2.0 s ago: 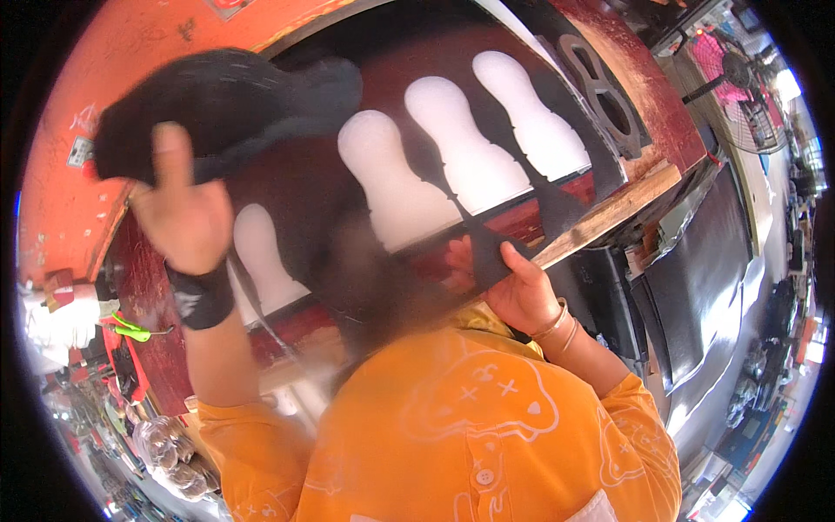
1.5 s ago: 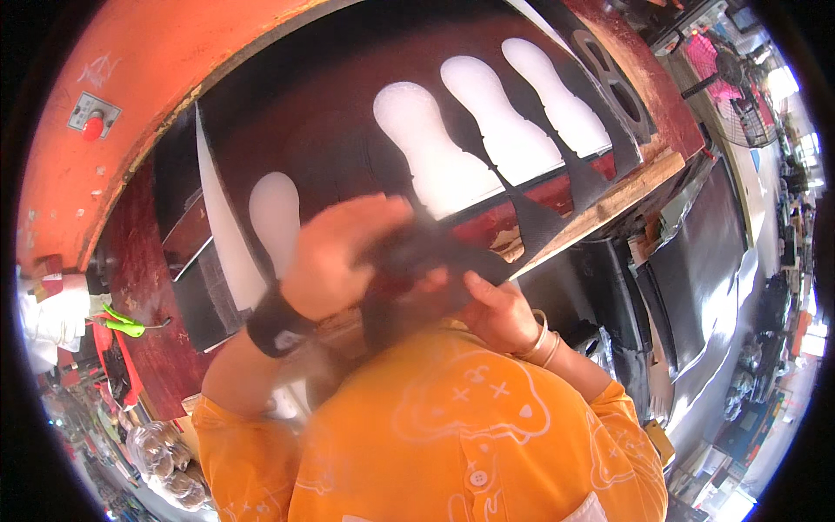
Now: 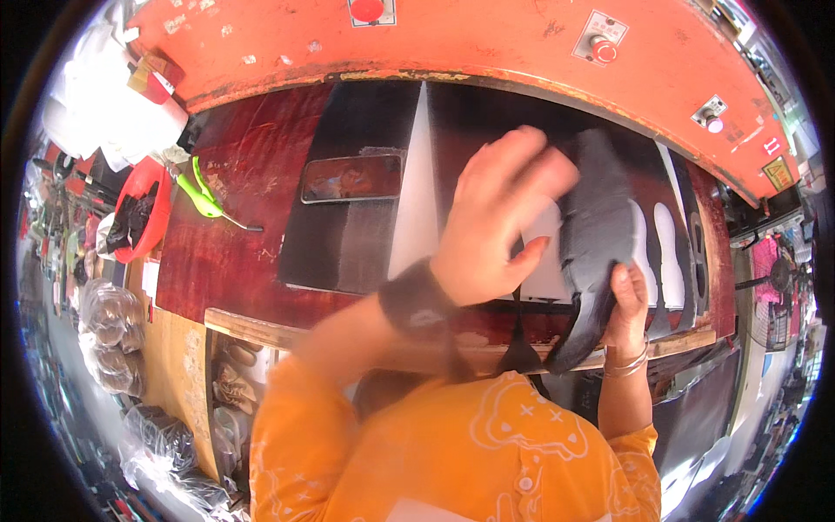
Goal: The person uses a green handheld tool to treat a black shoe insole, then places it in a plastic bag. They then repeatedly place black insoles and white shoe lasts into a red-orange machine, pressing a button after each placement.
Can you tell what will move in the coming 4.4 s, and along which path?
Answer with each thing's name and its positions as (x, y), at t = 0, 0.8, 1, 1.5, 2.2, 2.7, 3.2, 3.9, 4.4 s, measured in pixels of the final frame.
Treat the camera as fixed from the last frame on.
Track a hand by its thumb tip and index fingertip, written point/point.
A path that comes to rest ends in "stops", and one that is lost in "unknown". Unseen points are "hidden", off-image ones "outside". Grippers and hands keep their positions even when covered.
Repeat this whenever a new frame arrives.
stack of black cut insoles: (598, 241) (596, 269) (651, 305) (549, 421) hidden hidden hidden hidden hidden
black hollow insole-shaped outline: hidden hidden hidden (624, 222) (287, 302) (278, 258) stops
left hand: (540, 244)/(546, 190) (582, 284)/(585, 283) (609, 328)/(608, 318) (539, 204)/(544, 218) (245, 304)/(264, 311) (253, 230)/(264, 239) (208, 196)/(195, 200) outside (429, 331)/(408, 278)
right hand: (616, 270)/(594, 249) (621, 281)/(611, 252) (632, 351)/(629, 319) (571, 414)/(561, 416) (633, 291)/(637, 281) (631, 291)/(630, 284) (633, 292)/(631, 287) (634, 294)/(634, 288) (687, 297)/(693, 290)

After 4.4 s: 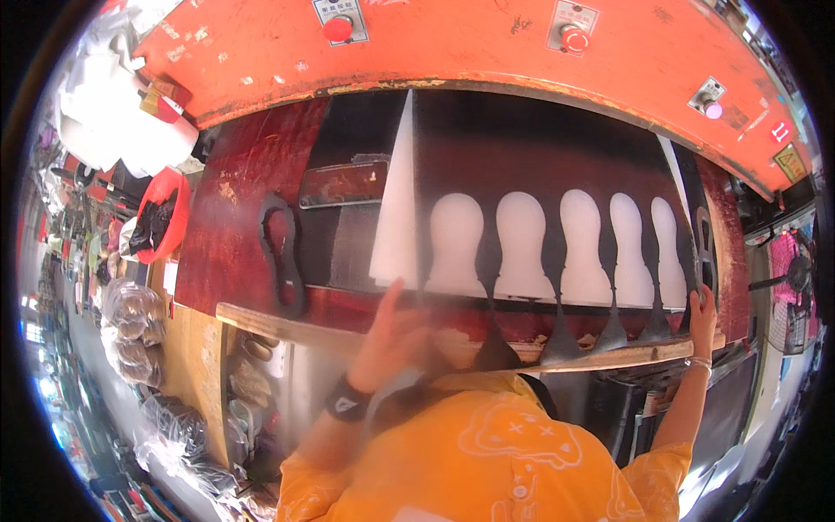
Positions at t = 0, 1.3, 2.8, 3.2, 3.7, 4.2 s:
large black sheet with insole cutouts: (548, 180) (534, 225) (542, 197) stops
grey insole-shaped cutting die: (705, 251) (705, 251) (434, 162) (431, 161) (426, 148) (455, 105)
red wooden sliding press table: (450, 268) (450, 268) (450, 268) (450, 268) (442, 283) (445, 241)
left hand: (412, 326)/(392, 276) (401, 282)/(389, 258) (427, 277)/(421, 257) (426, 267)/(421, 245) (427, 258)/(423, 237) (415, 230)/(408, 203)
right hand: (694, 297)/(702, 289) (694, 292)/(711, 265) (433, 223)/(434, 173) (437, 230)/(432, 183) (440, 221)/(431, 175) (600, 129)/(619, 105)

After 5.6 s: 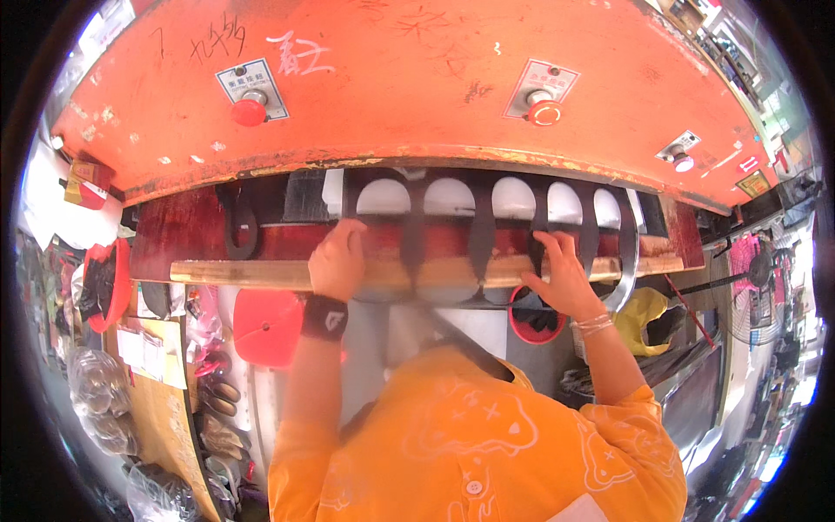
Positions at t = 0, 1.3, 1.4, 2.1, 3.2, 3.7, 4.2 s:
grey insole-shaped cutting die: (411, 172) (411, 172) (411, 172) (411, 172) (411, 172) (411, 172) (517, 231)
red wooden sliding press table: (424, 245) (409, 309) (409, 305) (435, 246) (446, 251) (436, 301) (438, 330)
left hand: (355, 235)/(359, 229) (368, 363)/(369, 355) (368, 356)/(369, 348) (358, 242)/(358, 231) (356, 237)/(354, 227) (360, 333)/(356, 330) (368, 392)/(365, 387)
right hand: (530, 275)/(539, 239) (499, 238)/(507, 195) (517, 221)/(531, 179) (645, 182)/(672, 173) (539, 279)/(546, 259) (471, 254)/(492, 197) (516, 292)/(514, 242)

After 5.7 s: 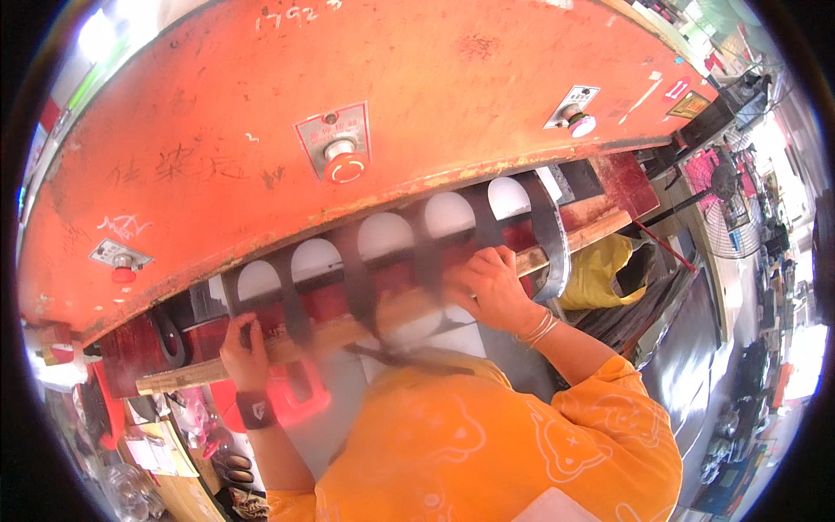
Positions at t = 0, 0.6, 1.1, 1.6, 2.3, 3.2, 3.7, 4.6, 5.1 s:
grey insole-shaped cutting die: hidden (398, 235) (455, 261) (469, 242) (469, 242) (469, 242) (499, 241) (516, 198) (517, 201)
red wooden sliding press table: (378, 287) (386, 329) (397, 366) (394, 348) (387, 288) (401, 315) (409, 346) (397, 316) (395, 276)
left hand: (253, 324)/(250, 317) (286, 379)/(282, 374) (319, 446)/(316, 444) (308, 427)/(305, 423) (256, 331)/(254, 327) (277, 368)/(275, 367) (313, 440)/(310, 438) (283, 379)/(280, 377) (253, 323)/(249, 317)
right hand: (456, 295)/(452, 279) (447, 271)/(450, 233) (476, 309)/(465, 259) (472, 262)/(478, 217) (535, 187)/(541, 162) (505, 278)/(508, 242) (512, 283)/(506, 236) (565, 152)/(598, 131) (580, 158)/(600, 148)

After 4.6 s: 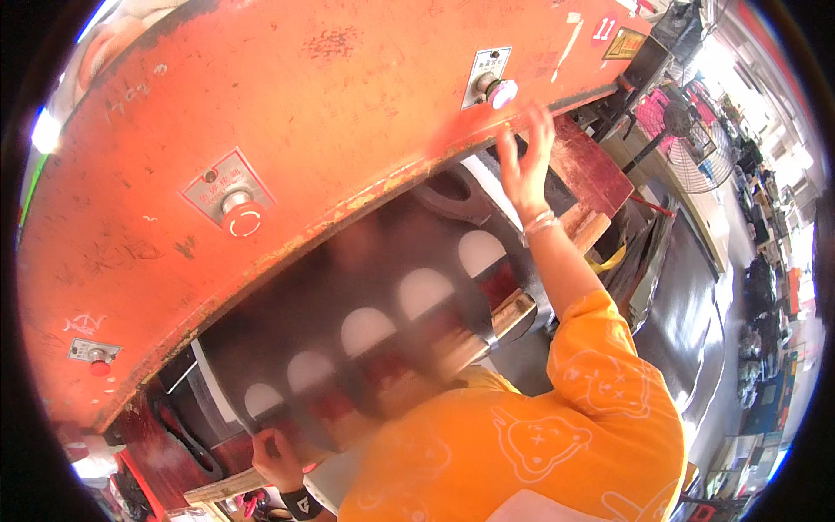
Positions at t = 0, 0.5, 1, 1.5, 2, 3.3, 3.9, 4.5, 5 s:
large black sheet with insole cutouts: (352, 287) (352, 287) (352, 287) (352, 287) (352, 287) (407, 338) (429, 363) (395, 344) (399, 392)
grey insole-shaped cutting die: (453, 196) (455, 199) (457, 202) (459, 204) (557, 227) (598, 262) stops
stack of black cut insoles: hidden hidden hidden hidden hidden (560, 355) (429, 326) (459, 396) (460, 455)
red wooden sliding press table: (372, 346) (359, 306) (362, 310) (384, 358) (403, 382) (373, 357) stops
left hand: (277, 434)/(274, 433) (233, 387)/(229, 382) (229, 384)/(224, 378) (286, 445)/(283, 442) (335, 508)/(312, 496) (555, 382)/(575, 328) (416, 386)/(383, 303) (469, 391)/(462, 359) (462, 463)/(479, 431)
right hand: (492, 132)/(522, 98) (517, 133)/(536, 117) (516, 216)/(519, 217) (488, 218)/(499, 178) (563, 258)/(560, 219) (581, 339)/(571, 353) (591, 345)/(592, 334) (551, 395)/(557, 389) (503, 439)/(506, 442)

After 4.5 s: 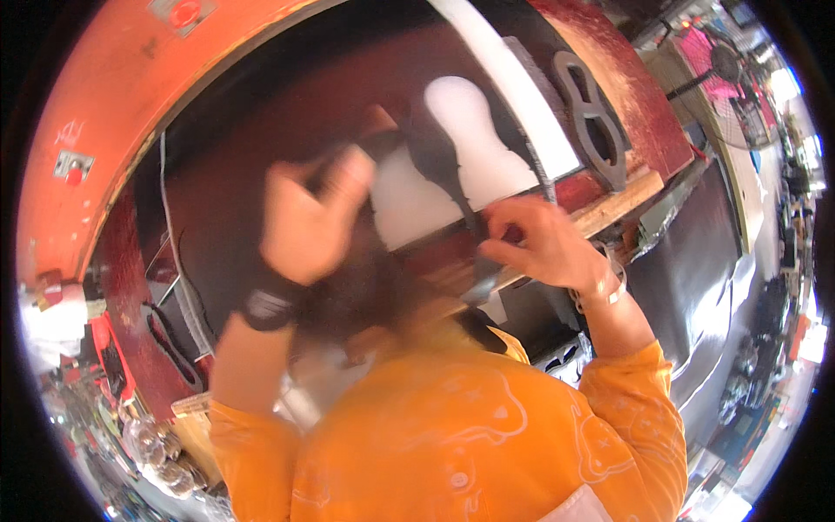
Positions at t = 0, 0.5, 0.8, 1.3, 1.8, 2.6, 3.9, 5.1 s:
large black sheet with insole cutouts: (320, 144) (290, 195) (253, 233) (212, 231) (180, 221) (125, 261) stops
stack of black cut insoles: (342, 176) (358, 286) (169, 165) (274, 315) (231, 351) (170, 246) (239, 244) (225, 269)
left hand: (353, 170)/(355, 132) (364, 303)/(380, 253) (166, 186)/(160, 176) (283, 308)/(277, 264) (239, 352)/(231, 317) (134, 295)/(124, 248) (230, 261)/(230, 249) (199, 326)/(222, 303)
right hand: (492, 241)/(504, 238) (403, 268)/(416, 284) (398, 290)/(395, 273) (336, 329)/(351, 322) (261, 334)/(276, 337) (270, 250)/(252, 218) (286, 247)/(260, 219) (226, 189)/(228, 172)

